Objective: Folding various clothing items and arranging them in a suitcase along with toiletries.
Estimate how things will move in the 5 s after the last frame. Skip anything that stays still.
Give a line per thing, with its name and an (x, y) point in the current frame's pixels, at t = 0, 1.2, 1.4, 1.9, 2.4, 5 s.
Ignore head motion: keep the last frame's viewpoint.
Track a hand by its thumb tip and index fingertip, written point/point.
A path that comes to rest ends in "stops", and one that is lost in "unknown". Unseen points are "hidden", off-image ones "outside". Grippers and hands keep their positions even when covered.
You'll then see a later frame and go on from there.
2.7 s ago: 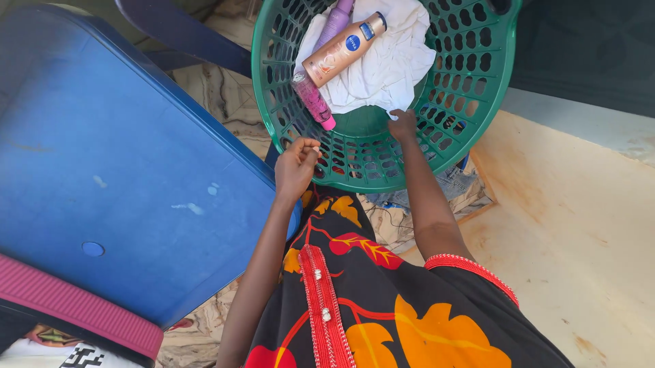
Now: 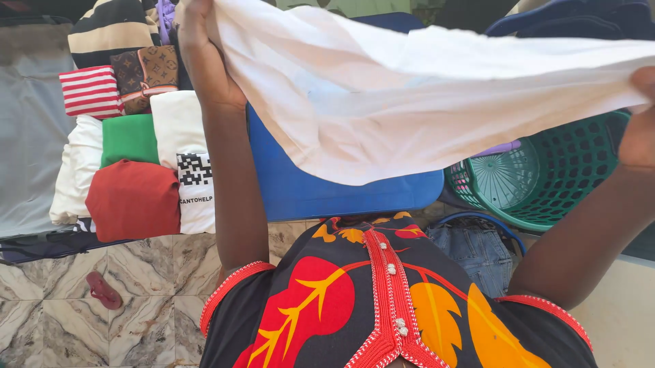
white T-shirt: (394, 97) (395, 112) (391, 115) (389, 109) (368, 118) (403, 47)
left hand: outside (346, 139)/(333, 145) (339, 136)/(336, 133) (291, 118)/(290, 113) (297, 135)/(287, 128) (117, 35)/(136, 47)

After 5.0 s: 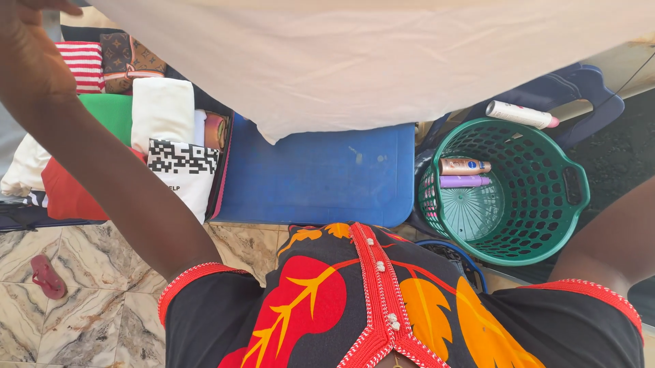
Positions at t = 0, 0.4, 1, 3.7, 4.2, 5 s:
white T-shirt: (343, 56) (332, 133) (332, 152) (363, 125) (359, 24) (346, 68)
left hand: outside/(42, 11) (111, 37)/(113, 55) (245, 161)/(235, 163) (123, 36)/(128, 39) (380, 49)/(369, 15) (258, 18)/(269, 17)

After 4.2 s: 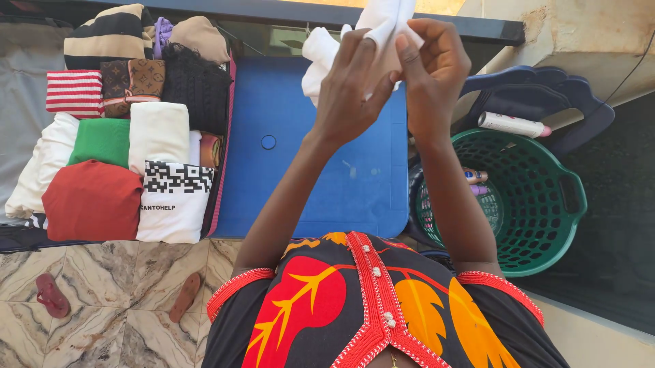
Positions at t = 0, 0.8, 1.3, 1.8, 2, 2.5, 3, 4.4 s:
white T-shirt: (368, 46) (356, 86) (394, 88) (369, 90) (349, 53) (349, 138) (347, 148) (355, 162)
left hand: (388, 68)/(377, 37) (275, 42)/(285, 41) (265, 61)/(275, 50) (291, 57)/(296, 50) (290, 75)/(292, 64) (300, 194)/(300, 184) (304, 192)/(301, 198) (295, 185)/(288, 181)
right hand: (405, 38)/(412, 27) (454, 95)/(463, 85) (513, 53)/(534, 21) (448, 54)/(453, 39) (437, 78)/(441, 70) (392, 199)/(383, 196) (392, 208)/(383, 206) (368, 159)/(366, 152)

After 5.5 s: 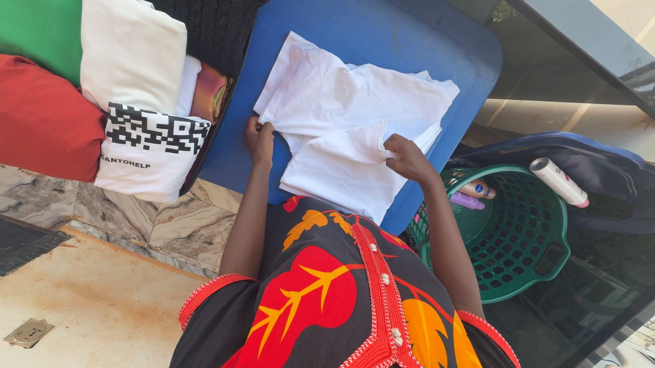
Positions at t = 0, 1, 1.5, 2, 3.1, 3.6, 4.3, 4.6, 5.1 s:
white T-shirt: (353, 125) (361, 141) (364, 141) (357, 136) (361, 128) (361, 128) (364, 118) (360, 122) (358, 122)
left hand: (270, 126)/(269, 127) (309, 94)/(323, 81) (307, 92)/(306, 93) (288, 79)/(292, 78) (305, 59)/(308, 56) (302, 63)/(305, 55) (295, 83)/(286, 81) (295, 101)/(284, 100) (274, 116)/(262, 108)
right hand: (390, 159)/(389, 150) (424, 120)/(419, 111) (416, 119)/(415, 117) (379, 92)/(384, 93) (383, 100)/(392, 97) (388, 98)/(397, 95) (388, 87)/(396, 75) (356, 111)/(361, 103) (350, 120)/(354, 100)

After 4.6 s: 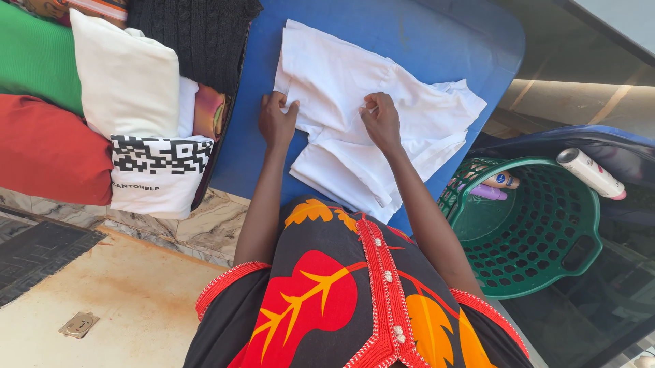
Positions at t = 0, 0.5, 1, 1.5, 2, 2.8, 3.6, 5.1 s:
white T-shirt: (366, 121) (365, 120) (369, 126) (389, 131) (413, 141) (406, 142) (413, 141) (426, 165)
left hand: (297, 103)/(285, 102) (277, 119)/(265, 112) (287, 115)/(275, 115) (308, 105)/(308, 82) (394, 153)/(413, 111) (387, 171)/(414, 146) (368, 203)/(369, 168) (424, 141)/(420, 115)
right hand: (361, 109)/(366, 100) (355, 119)/(359, 97) (362, 114)/(367, 97) (376, 178)/(369, 159) (396, 196)/(379, 186) (424, 143)/(425, 132) (450, 146)/(450, 148) (438, 134)/(448, 123)

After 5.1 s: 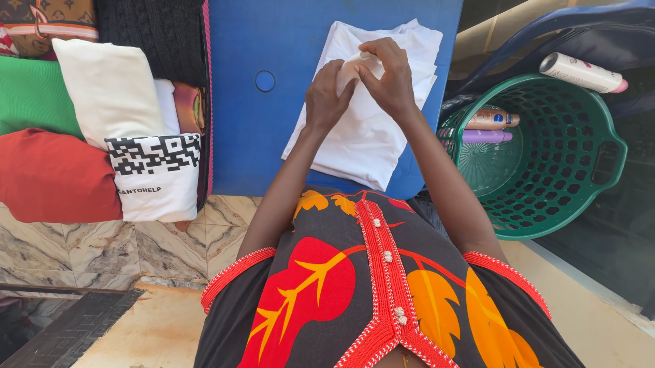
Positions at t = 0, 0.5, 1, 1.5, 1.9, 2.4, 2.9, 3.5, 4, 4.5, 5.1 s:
white T-shirt: (365, 104) (370, 105) (370, 97) (371, 101) (368, 102) (367, 102) (375, 103) (372, 110) (377, 113) (460, 34) (361, 113)
left hand: (358, 84)/(344, 60) (337, 71)/(322, 44) (327, 40)/(327, 42) (327, 44)/(325, 47) (320, 47)/(318, 53) (308, 92)/(296, 100) (300, 156)/(301, 145) (327, 97)/(309, 77) (345, 75)/(342, 74) (351, 10)/(360, 4) (321, 135)/(319, 130)
right hand: (358, 68)/(361, 52) (418, 97)/(419, 73) (430, 77)/(438, 77) (424, 78)/(440, 74) (420, 87)/(428, 96) (424, 91)/(433, 94) (380, 171)/(380, 174) (428, 102)/(444, 95) (429, 93)/(430, 82) (570, 48)/(575, 17) (408, 150)/(402, 147)

